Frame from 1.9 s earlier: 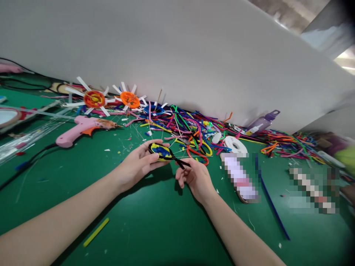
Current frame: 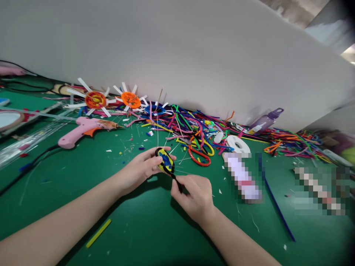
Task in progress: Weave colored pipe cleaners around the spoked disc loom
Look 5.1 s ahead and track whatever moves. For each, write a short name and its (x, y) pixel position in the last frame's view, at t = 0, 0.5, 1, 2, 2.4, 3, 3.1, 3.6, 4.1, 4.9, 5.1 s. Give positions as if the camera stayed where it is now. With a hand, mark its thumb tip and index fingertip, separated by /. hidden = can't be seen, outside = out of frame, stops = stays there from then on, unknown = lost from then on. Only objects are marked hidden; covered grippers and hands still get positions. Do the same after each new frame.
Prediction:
spoked disc loom woven with blue, yellow and black pipe cleaners: (165, 162) (154, 158) (164, 172) (163, 171) (159, 167) (160, 171) (161, 173) stops
left hand: (165, 156)/(170, 149) (163, 156)/(166, 147) (170, 168)/(175, 159) (169, 171)/(176, 160) (166, 164)/(172, 154) (167, 163)/(175, 157) (168, 165)/(176, 157) (170, 168)/(178, 164) (170, 170)/(177, 165) (163, 177)/(174, 164) (162, 178)/(174, 162)
right hand: (175, 181)/(173, 185) (181, 165)/(177, 170) (169, 176)/(172, 191) (169, 177)/(168, 193) (173, 179)/(178, 194) (171, 187)/(165, 179) (169, 188)/(164, 180) (168, 191)/(160, 184) (168, 191)/(161, 185) (168, 189)/(161, 186) (171, 186)/(162, 186)

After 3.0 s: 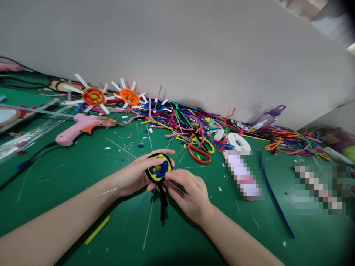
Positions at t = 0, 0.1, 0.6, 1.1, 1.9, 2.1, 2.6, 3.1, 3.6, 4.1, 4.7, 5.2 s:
spoked disc loom woven with blue, yellow and black pipe cleaners: (159, 168) (159, 170) (161, 171) (162, 171) (162, 170) (162, 170) (169, 162) (172, 161) (172, 160) (177, 155) (174, 158) (171, 161)
left hand: (166, 160)/(175, 154) (167, 162)/(176, 155) (170, 166)/(177, 161) (169, 167)/(177, 162) (162, 175)/(173, 161) (161, 176)/(173, 160) (164, 154)/(173, 150) (167, 159)/(163, 159) (169, 162)/(165, 159) (167, 155)/(166, 155) (167, 162)/(164, 162) (163, 168)/(165, 166)
right hand: (170, 184)/(164, 177) (168, 186)/(163, 178) (167, 188)/(159, 182) (168, 188)/(159, 182) (167, 186)/(160, 183) (170, 184)/(161, 184) (175, 176)/(170, 175) (179, 175)/(170, 175) (177, 175)/(168, 175) (183, 172)/(171, 171) (178, 176)/(168, 175) (175, 179)/(166, 180)

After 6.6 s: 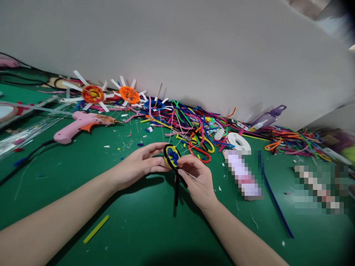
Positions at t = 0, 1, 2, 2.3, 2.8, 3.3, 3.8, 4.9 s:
spoked disc loom woven with blue, yellow and black pipe cleaners: (172, 157) (166, 155) (162, 149) (162, 153) (162, 155) (165, 154) (166, 157) (162, 159)
left hand: (166, 159)/(170, 147) (162, 154)/(166, 148) (154, 144)/(158, 144) (157, 145)/(160, 148) (158, 147)/(163, 145) (163, 156)/(166, 137) (167, 177)/(172, 143) (168, 172)/(163, 147)
right hand: (177, 171)/(177, 165) (174, 170)/(180, 160) (182, 164)/(191, 147) (179, 167)/(180, 161) (176, 169)/(173, 169) (175, 171)/(170, 172) (172, 174)/(170, 175) (173, 175)/(170, 175)

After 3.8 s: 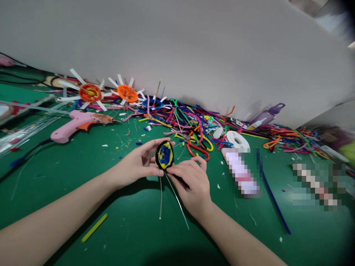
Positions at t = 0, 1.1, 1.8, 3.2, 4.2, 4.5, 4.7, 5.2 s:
spoked disc loom woven with blue, yellow and black pipe cleaners: (164, 155) (159, 157) (160, 162) (160, 163) (160, 159) (163, 155) (163, 155) (162, 152)
left hand: (165, 175)/(170, 141) (166, 170)/(161, 145) (166, 179)/(166, 149) (165, 181)/(169, 150) (166, 177)/(169, 145) (166, 168)/(169, 137) (162, 160)/(168, 138) (159, 152)/(166, 136)
right hand: (170, 172)/(167, 173) (171, 173)/(168, 174) (166, 177)/(166, 179) (168, 178)/(167, 178) (171, 173)/(169, 173) (171, 170)/(169, 168) (172, 169)/(169, 168) (172, 170)/(173, 160)

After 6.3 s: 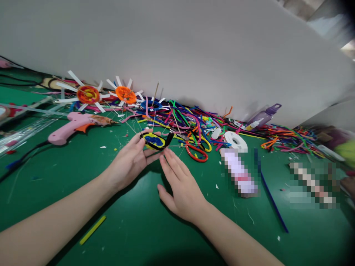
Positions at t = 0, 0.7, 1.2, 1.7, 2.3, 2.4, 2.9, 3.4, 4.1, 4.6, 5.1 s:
spoked disc loom woven with blue, yellow and black pipe cleaners: (154, 140) (157, 142) (158, 143) (159, 147) (156, 143) (157, 144) (166, 158) (168, 160) (167, 162) (168, 166) (168, 163)
left hand: (146, 136)/(155, 131) (150, 141)/(157, 131) (153, 142)/(158, 131) (155, 151)/(159, 133) (153, 143)/(155, 132) (155, 144)/(157, 132) (163, 167)/(169, 144) (165, 168)/(172, 147) (169, 169)/(171, 152) (165, 168)/(171, 155) (165, 166)/(166, 145)
right hand: (161, 185)/(158, 157) (162, 183)/(165, 152) (163, 181)/(167, 151) (164, 182)/(163, 154) (175, 175)/(175, 157) (174, 171)/(172, 163) (173, 164)/(165, 175) (171, 166)/(166, 178) (167, 171)/(163, 182) (166, 175)/(165, 185) (170, 169)/(166, 182)

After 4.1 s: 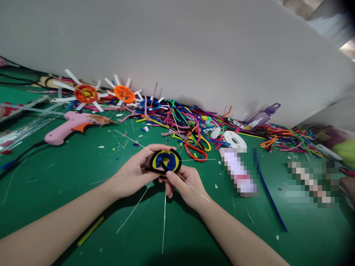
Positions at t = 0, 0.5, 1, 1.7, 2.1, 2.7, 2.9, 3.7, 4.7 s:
spoked disc loom woven with blue, yellow and black pipe cleaners: (165, 162) (166, 166) (167, 163) (158, 155) (152, 146) (152, 146) (154, 145) (156, 149) (153, 149)
left hand: (167, 169)/(170, 151) (164, 168)/(170, 155) (163, 166)/(165, 145) (159, 156)/(162, 140) (148, 152)/(153, 134) (148, 148)/(153, 133) (152, 146)/(156, 133) (155, 150)/(160, 135) (153, 151)/(156, 136)
right hand: (165, 171)/(161, 182) (165, 175)/(164, 186) (169, 169)/(165, 182) (173, 166)/(173, 175) (198, 150)/(191, 143) (198, 140)/(198, 139) (197, 138)/(196, 142) (207, 134)/(207, 130) (199, 151)/(196, 140)

